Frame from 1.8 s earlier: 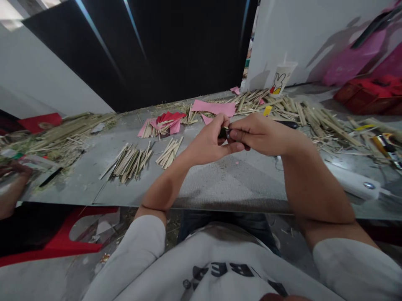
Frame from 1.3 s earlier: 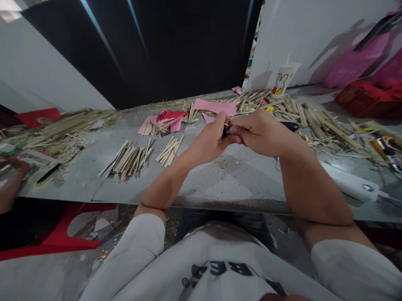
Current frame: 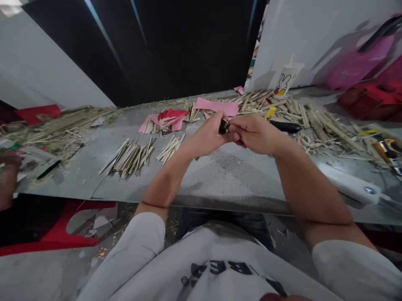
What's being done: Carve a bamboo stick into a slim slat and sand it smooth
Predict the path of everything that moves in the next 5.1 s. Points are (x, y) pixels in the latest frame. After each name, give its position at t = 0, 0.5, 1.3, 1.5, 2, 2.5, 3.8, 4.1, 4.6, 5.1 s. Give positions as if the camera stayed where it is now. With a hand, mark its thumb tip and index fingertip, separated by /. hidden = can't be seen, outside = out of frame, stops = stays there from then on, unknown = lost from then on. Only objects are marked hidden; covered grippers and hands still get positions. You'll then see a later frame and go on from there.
left hand: (241, 138)/(224, 128) (242, 135)/(226, 127) (233, 137)/(225, 128) (237, 129)/(223, 126) (239, 137)/(224, 129) (244, 133)/(221, 125) (234, 129)/(223, 125) (235, 131)/(223, 124) (226, 126)/(220, 124) (228, 131)/(224, 125)
right hand: (231, 134)/(239, 141) (228, 131)/(239, 141) (228, 132)/(240, 141) (226, 125)/(238, 135) (225, 132)/(239, 141) (221, 129)/(240, 140) (224, 125)/(239, 136) (223, 127)/(240, 138) (224, 123)/(237, 132) (222, 129)/(238, 138)

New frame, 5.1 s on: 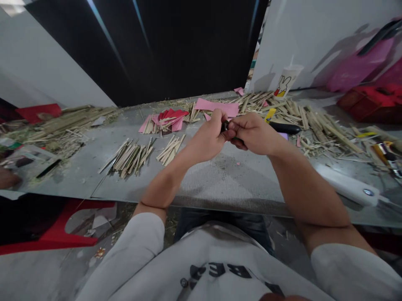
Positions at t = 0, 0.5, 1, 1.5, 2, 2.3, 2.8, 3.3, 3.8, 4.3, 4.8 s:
green-handled knife: (236, 137) (238, 137) (241, 132) (250, 134) (253, 132) (249, 139) (243, 138) (244, 141) (242, 141) (243, 138) (248, 143)
left hand: (228, 131)/(224, 125) (231, 131)/(224, 124) (228, 123)/(221, 121) (228, 116)/(228, 124) (232, 117)/(228, 131) (251, 132)/(228, 136) (237, 119)/(222, 131) (240, 122)/(222, 131) (241, 120)/(220, 132) (244, 122)/(217, 132) (250, 129)/(228, 140)
right hand: (222, 130)/(238, 139) (219, 129)/(239, 138) (225, 109)/(238, 130) (229, 117)/(238, 134) (238, 117)/(242, 132) (224, 130)/(242, 141) (222, 118)/(237, 133) (217, 126)/(233, 136) (214, 120)/(232, 135) (223, 108)/(237, 128) (219, 124)/(237, 141)

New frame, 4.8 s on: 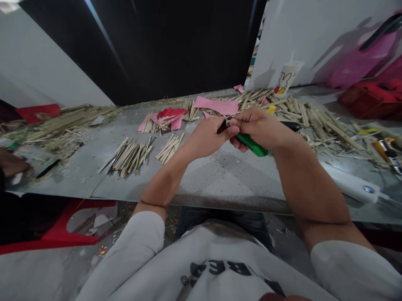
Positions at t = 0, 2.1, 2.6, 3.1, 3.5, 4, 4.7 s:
green-handled knife: (247, 140) (249, 123) (247, 137) (241, 138) (237, 129) (237, 138) (235, 132)
left hand: (249, 126)/(227, 138) (249, 129)/(229, 124) (248, 135)/(228, 127) (244, 131)/(228, 132) (240, 122)/(222, 130) (243, 133)/(223, 130) (238, 129)/(221, 129)
right hand: (217, 122)/(236, 140) (227, 109)/(243, 123) (223, 122)/(240, 138) (219, 128)/(240, 140) (224, 117)/(237, 133) (219, 129)/(240, 139) (218, 124)/(237, 136)

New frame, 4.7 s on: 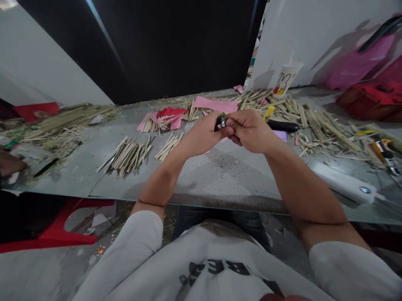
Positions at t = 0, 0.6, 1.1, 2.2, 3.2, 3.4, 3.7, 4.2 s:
green-handled knife: (234, 132) (233, 132) (234, 131) (237, 135) (237, 134) (236, 137) (238, 135) (243, 132)
bamboo stick: (219, 121) (220, 121) (220, 121) (220, 122) (222, 120) (221, 123) (221, 121) (212, 116)
left hand: (236, 129)/(220, 128) (236, 128)/(220, 130) (241, 128)/(220, 129) (245, 127)/(223, 122) (244, 124)/(220, 121) (244, 130)/(219, 123) (242, 128)/(218, 122) (232, 134)/(212, 117)
right hand: (217, 124)/(235, 136) (221, 124)/(236, 136) (220, 122)/(237, 135) (229, 128)/(239, 138) (217, 119)/(238, 132) (214, 128)/(238, 136) (217, 121)/(237, 134) (218, 124)/(236, 134)

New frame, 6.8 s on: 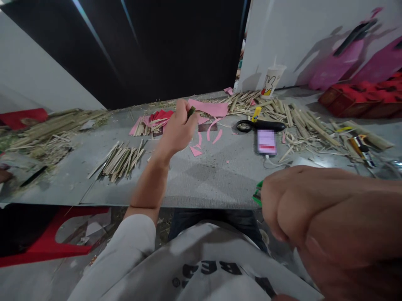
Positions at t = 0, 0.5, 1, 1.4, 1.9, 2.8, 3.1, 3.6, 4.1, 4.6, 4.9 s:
green-handled knife: hidden (245, 154) (232, 133) (232, 135) (235, 137) (231, 137) (229, 137) (229, 140) (228, 138) (226, 137) (228, 140)
bamboo stick: (190, 114) (210, 112) (214, 115) (213, 114) (214, 119) (212, 121) stops
left hand: (197, 116)/(188, 115) (212, 123)/(201, 120) (216, 119)/(212, 119) (213, 123)/(213, 121) (231, 132)/(214, 122) (226, 130)/(213, 124) (229, 128)/(211, 123) (226, 131)/(211, 125) (228, 130)/(211, 124) (223, 128)/(211, 125) (223, 134)/(211, 126)

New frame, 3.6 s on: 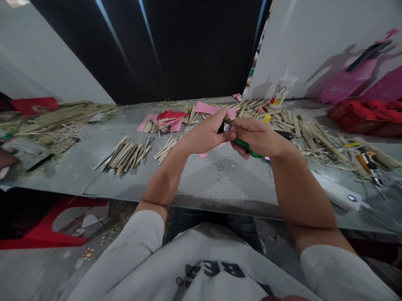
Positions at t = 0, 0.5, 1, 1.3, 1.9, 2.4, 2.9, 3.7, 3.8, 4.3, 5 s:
left hand: (238, 135)/(223, 128) (241, 134)/(224, 127) (236, 132)/(224, 128) (234, 137)/(224, 129) (234, 135)/(223, 129) (232, 138)/(224, 129) (236, 137)/(222, 127) (230, 140)/(222, 130) (230, 140)/(223, 130) (233, 143)/(223, 132) (244, 142)/(226, 127)

